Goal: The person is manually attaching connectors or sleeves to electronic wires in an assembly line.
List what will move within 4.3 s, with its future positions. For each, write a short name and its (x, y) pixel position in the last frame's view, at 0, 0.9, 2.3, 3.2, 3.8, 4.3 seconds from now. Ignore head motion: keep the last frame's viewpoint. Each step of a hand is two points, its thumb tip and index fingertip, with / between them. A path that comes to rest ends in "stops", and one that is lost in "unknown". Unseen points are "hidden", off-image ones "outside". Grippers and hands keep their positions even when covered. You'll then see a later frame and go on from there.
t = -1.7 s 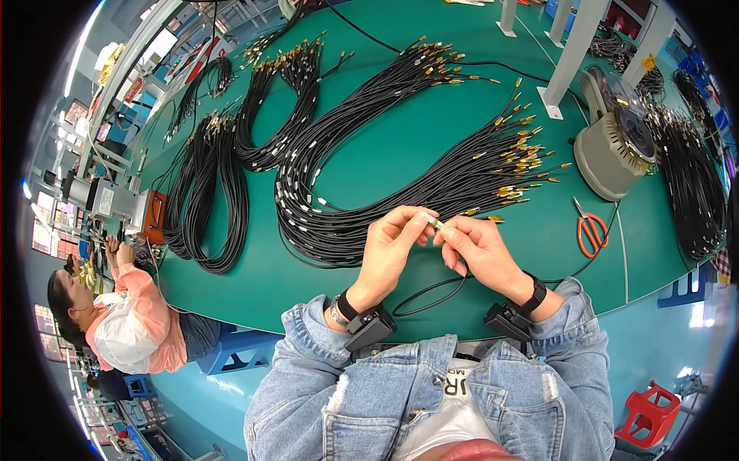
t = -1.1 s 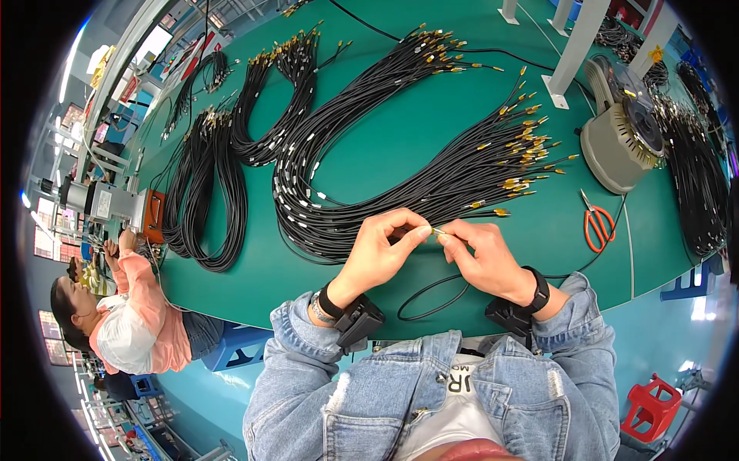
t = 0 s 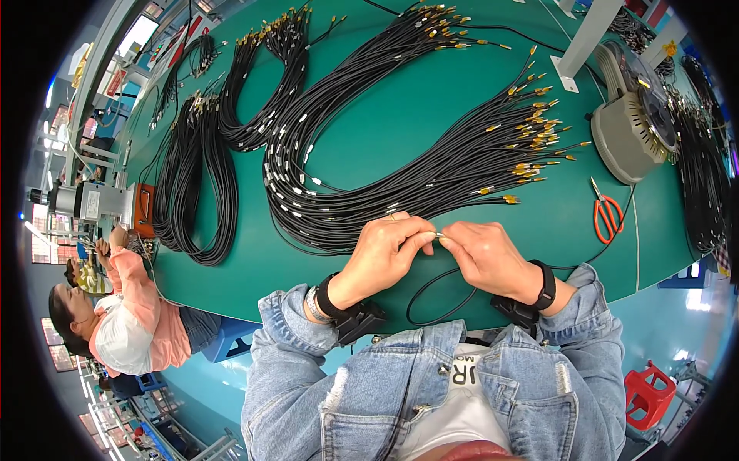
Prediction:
black cable with gold connectors: (432, 322) (430, 324) (375, 272) (385, 292) stops
black cable with gold connectors: hidden hidden hidden (292, 108) (228, 152) (217, 203)
left hand: (429, 236)/(430, 235) (429, 233)/(427, 240) (278, 141)/(273, 131) (280, 101)/(307, 101) (221, 158)/(233, 194) (195, 169)/(206, 170)
right hand: (446, 243)/(453, 244) (444, 242)/(456, 248) (432, 285)/(424, 273) (396, 240)/(385, 213) (396, 222)/(398, 216) (543, 197)/(538, 193)

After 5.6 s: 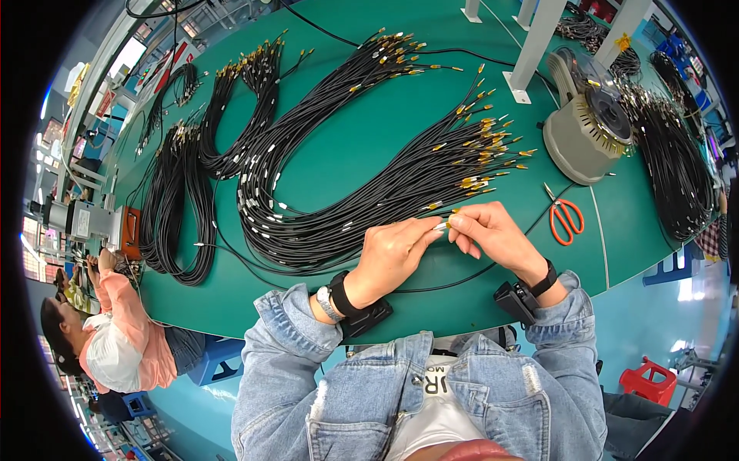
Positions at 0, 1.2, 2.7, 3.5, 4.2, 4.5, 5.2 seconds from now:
left hand: (435, 233)/(438, 219) (438, 237)/(437, 223) (428, 234)/(429, 230) (428, 236)/(427, 229) (432, 235)/(429, 228) (431, 235)/(427, 223) (438, 240)/(430, 229)
right hand: (453, 217)/(455, 243) (454, 220)/(456, 245) (454, 224)/(453, 227) (448, 224)/(439, 227) (453, 214)/(444, 221) (448, 218)/(451, 232) (443, 227)/(452, 242)

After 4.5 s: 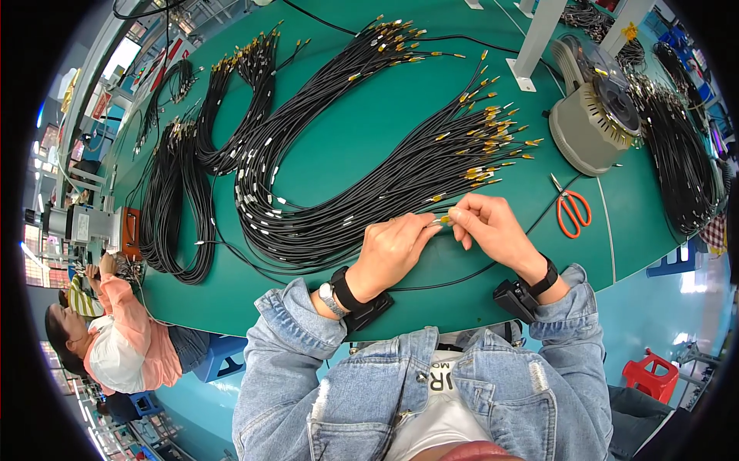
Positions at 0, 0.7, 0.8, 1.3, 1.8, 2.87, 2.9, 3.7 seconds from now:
left hand: (435, 228)/(430, 216) (442, 233)/(434, 222) (442, 233)/(435, 223) (441, 230)/(434, 222) (438, 236)/(434, 228) (436, 239)/(439, 249) stops
right hand: (452, 211)/(455, 225) (447, 220)/(457, 235) (448, 220)/(455, 236) (446, 220)/(453, 235) (444, 224)/(457, 241) (447, 227)/(454, 241) stops

